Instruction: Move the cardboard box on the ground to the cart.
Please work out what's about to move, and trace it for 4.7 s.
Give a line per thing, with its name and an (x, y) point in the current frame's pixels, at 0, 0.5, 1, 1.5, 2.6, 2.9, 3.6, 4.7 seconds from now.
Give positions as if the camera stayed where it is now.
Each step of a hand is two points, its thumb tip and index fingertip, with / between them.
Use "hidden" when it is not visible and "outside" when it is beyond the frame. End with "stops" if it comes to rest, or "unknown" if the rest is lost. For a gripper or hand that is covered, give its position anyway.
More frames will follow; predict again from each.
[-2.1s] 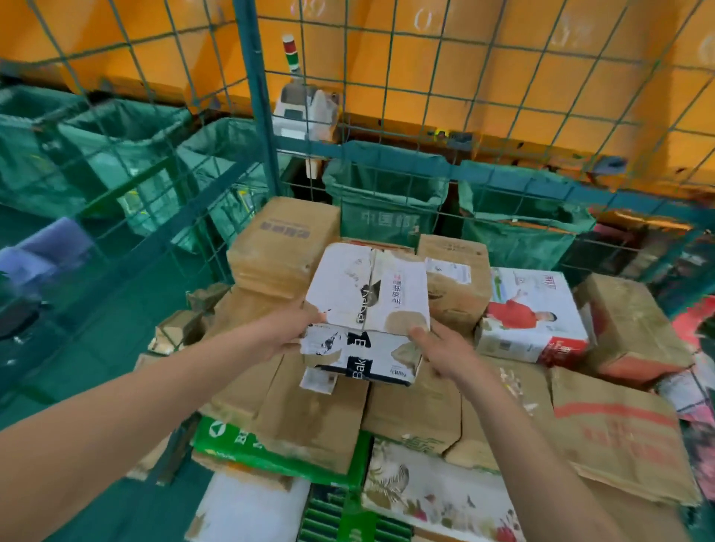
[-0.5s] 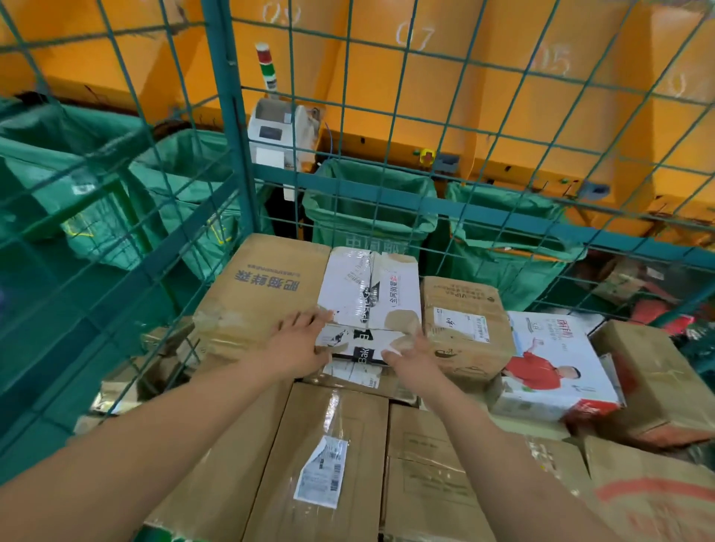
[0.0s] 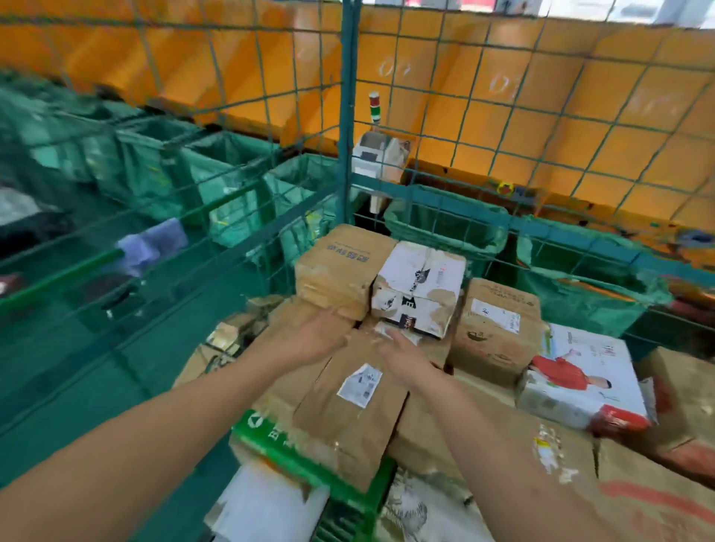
left hand: (347, 340)/(336, 311) (217, 500)/(212, 469) outside unknown
right hand: (377, 346)/(386, 331) (249, 481)/(243, 480) outside unknown

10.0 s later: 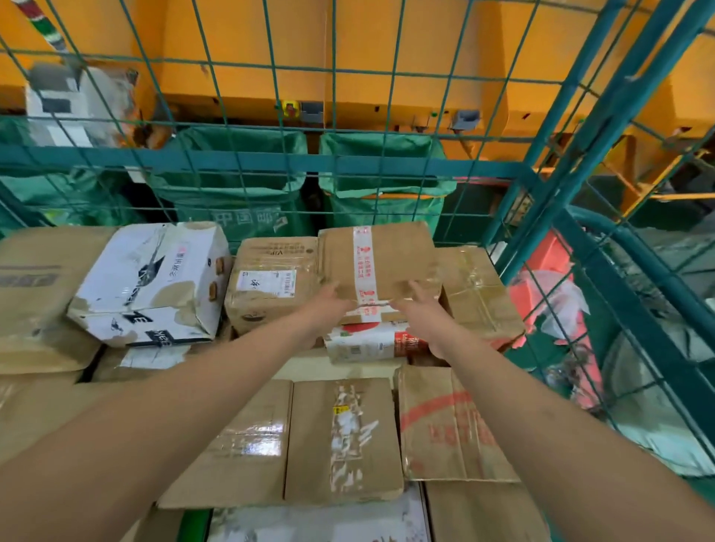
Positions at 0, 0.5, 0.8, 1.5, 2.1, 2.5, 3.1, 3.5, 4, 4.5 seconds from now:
left hand: (359, 306)/(341, 282) (390, 333)/(372, 299) (408, 374)/(387, 333) outside unknown
right hand: (390, 301)/(410, 280) (416, 322)/(428, 305) (426, 352)/(425, 339) outside unknown

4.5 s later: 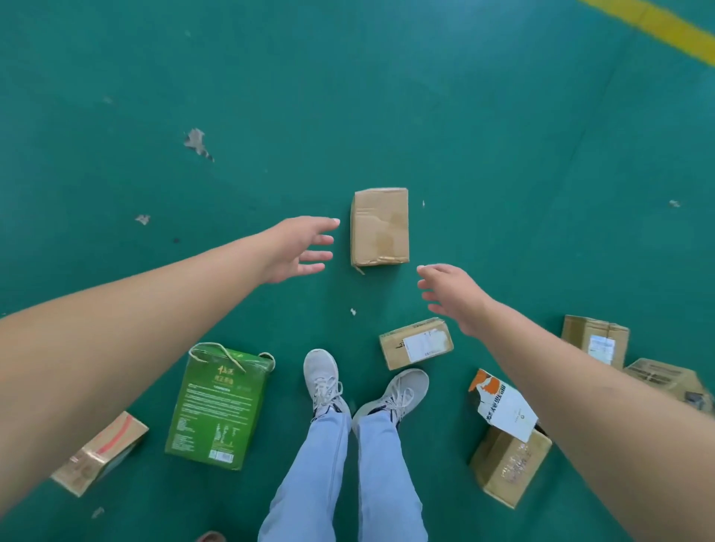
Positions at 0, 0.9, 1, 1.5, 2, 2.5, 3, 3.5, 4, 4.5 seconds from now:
plain brown cardboard box: (380, 227) (382, 231) (383, 235) (338, 227) outside hidden hidden hidden hidden hidden
left hand: (337, 224)/(332, 228) (373, 255)/(362, 254) (371, 252)/(364, 252) (301, 204)/(310, 226) unknown
right hand: (422, 268)/(420, 275) (398, 260)/(407, 255) (397, 255)/(406, 255) (365, 193)/(384, 201) unknown

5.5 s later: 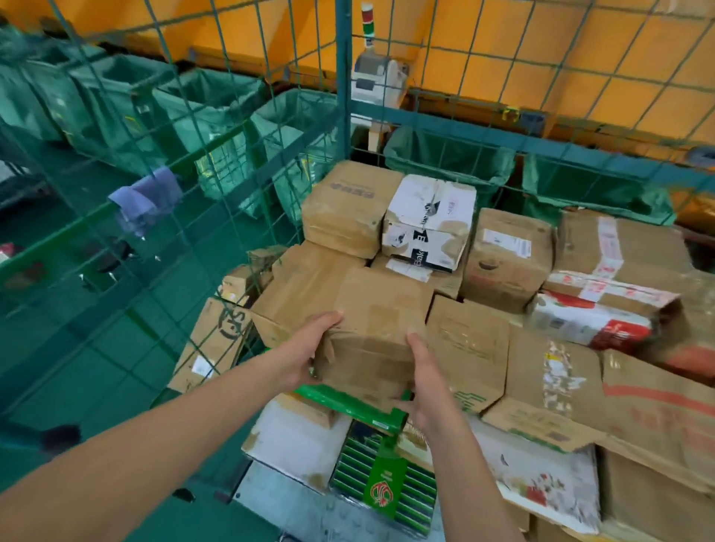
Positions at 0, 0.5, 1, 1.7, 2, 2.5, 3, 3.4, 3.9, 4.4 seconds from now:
plain brown cardboard box: (372, 332) (324, 274) (312, 267) (316, 264) (315, 262) (311, 262) (311, 262) (311, 262) hidden hidden
left hand: (342, 315)/(341, 325) (274, 257)/(270, 255) (266, 258)/(266, 263) (271, 260)/(271, 262) (275, 262)/(271, 260) (261, 300)/(266, 300) (182, 473)/(186, 471) outside outside unknown
right hand: (409, 329)/(406, 341) (331, 283)/(341, 289) (307, 286)/(322, 283) (290, 282)/(302, 285) (289, 288)/(305, 286) (300, 317)/(301, 318) (244, 435)/(238, 441) outside outside unknown

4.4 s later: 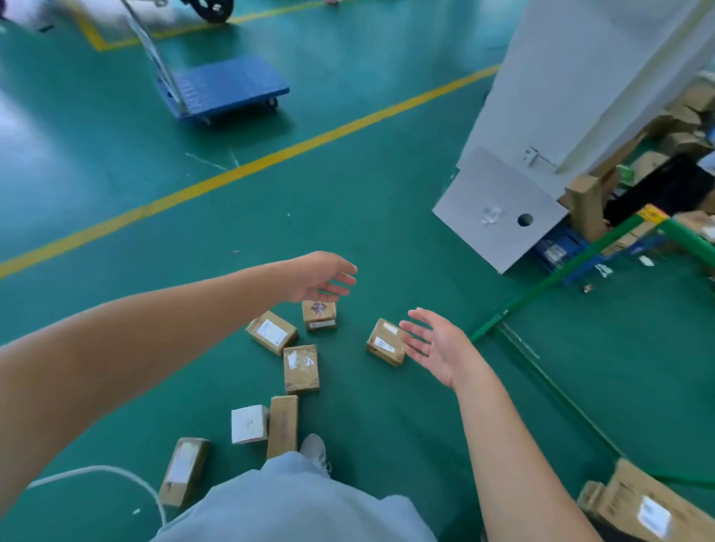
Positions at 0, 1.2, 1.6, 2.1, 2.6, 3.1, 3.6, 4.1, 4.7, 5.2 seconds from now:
small brown box with white shipping label: (271, 332) (271, 332) (271, 332) (272, 333) (278, 342) (230, 342) (161, 398) outside outside outside
left hand: (353, 269)/(353, 273) (289, 288)/(289, 292) (272, 338)/(272, 343) (275, 340)/(272, 344) (257, 328)/(259, 340) (198, 328)/(201, 343) (121, 404)/(141, 405) outside outside unknown
right hand: (414, 314)/(406, 317) (344, 298)/(345, 303) (311, 335)/(310, 338) (290, 332)/(293, 322) (266, 320)/(278, 322) (208, 318)/(221, 322) (133, 367)/(147, 355) outside outside unknown

